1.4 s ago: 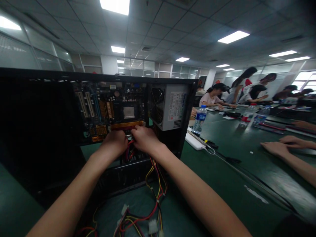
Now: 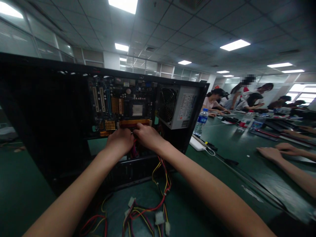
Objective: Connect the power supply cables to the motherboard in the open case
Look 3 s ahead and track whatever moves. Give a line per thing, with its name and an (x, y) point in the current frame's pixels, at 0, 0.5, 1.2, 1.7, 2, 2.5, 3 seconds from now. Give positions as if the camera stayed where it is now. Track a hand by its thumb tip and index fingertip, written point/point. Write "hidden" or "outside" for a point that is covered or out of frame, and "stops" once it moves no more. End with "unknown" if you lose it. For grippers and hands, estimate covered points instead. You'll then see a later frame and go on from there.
right hand: (138, 135)/(136, 135) (138, 135)/(135, 135) (140, 135)/(137, 134) (140, 134)/(137, 133) (139, 132)/(136, 132) (145, 136)/(137, 135) (145, 134)/(141, 136)

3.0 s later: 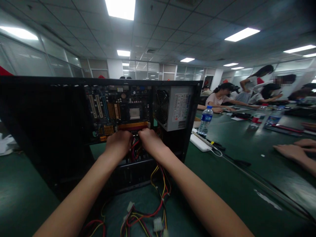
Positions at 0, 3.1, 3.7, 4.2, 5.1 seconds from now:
black motherboard power connector with multicolored wires: (135, 138) (136, 142) (136, 142) (143, 140) (141, 143)
left hand: (130, 139)/(131, 141) (137, 144)/(134, 140) (137, 143)/(136, 139) (140, 144)/(143, 139) (141, 151)/(141, 156)

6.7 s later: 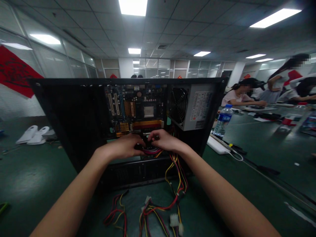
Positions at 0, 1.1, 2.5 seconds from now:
black motherboard power connector with multicolored wires: (146, 140) (145, 127) (159, 125)
left hand: (143, 153)/(146, 149) (151, 123)/(149, 125) (154, 137)/(158, 116)
right hand: (153, 145)/(149, 143) (148, 125)/(153, 143) (154, 133)/(161, 141)

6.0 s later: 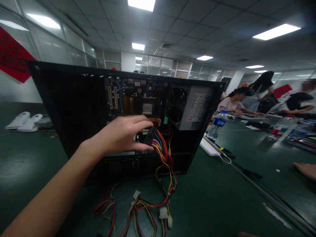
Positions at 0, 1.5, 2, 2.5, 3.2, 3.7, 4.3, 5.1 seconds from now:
black motherboard power connector with multicolored wires: (151, 136) (150, 136) (150, 136) (150, 136) (146, 129) (144, 133) stops
left hand: (151, 148)/(152, 129) (151, 149)/(152, 130) (150, 149)/(152, 130) (150, 147)/(153, 129) (145, 134)/(144, 124) (139, 134)/(140, 132) (135, 137)/(141, 133) (141, 135)/(143, 130)

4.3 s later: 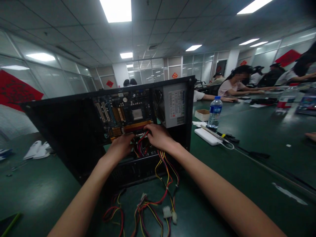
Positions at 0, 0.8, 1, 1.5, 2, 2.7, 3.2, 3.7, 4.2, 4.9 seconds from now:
left hand: (132, 144)/(137, 139) (136, 141)/(138, 136) (135, 140)/(137, 135) (135, 143)/(137, 137) (137, 142)/(138, 137) (136, 140)/(137, 137) stops
right hand: (149, 134)/(144, 131) (147, 138)/(142, 136) (147, 138)/(143, 136) (149, 136)/(144, 134) (148, 137)/(143, 135) (148, 137)/(144, 135) (148, 137)/(143, 136) (148, 137)/(143, 135) (148, 138)/(143, 136) (146, 142)/(142, 139)

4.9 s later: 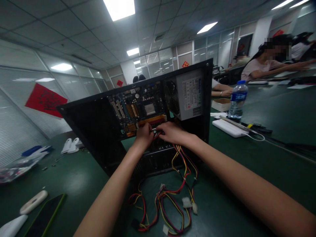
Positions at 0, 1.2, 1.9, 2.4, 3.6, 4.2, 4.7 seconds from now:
left hand: (150, 133)/(151, 131) (155, 133)/(154, 140) (155, 137)/(153, 144) stops
right hand: (159, 135)/(155, 133) (159, 128)/(159, 127) (160, 129)/(158, 132) (161, 129)/(160, 130) stops

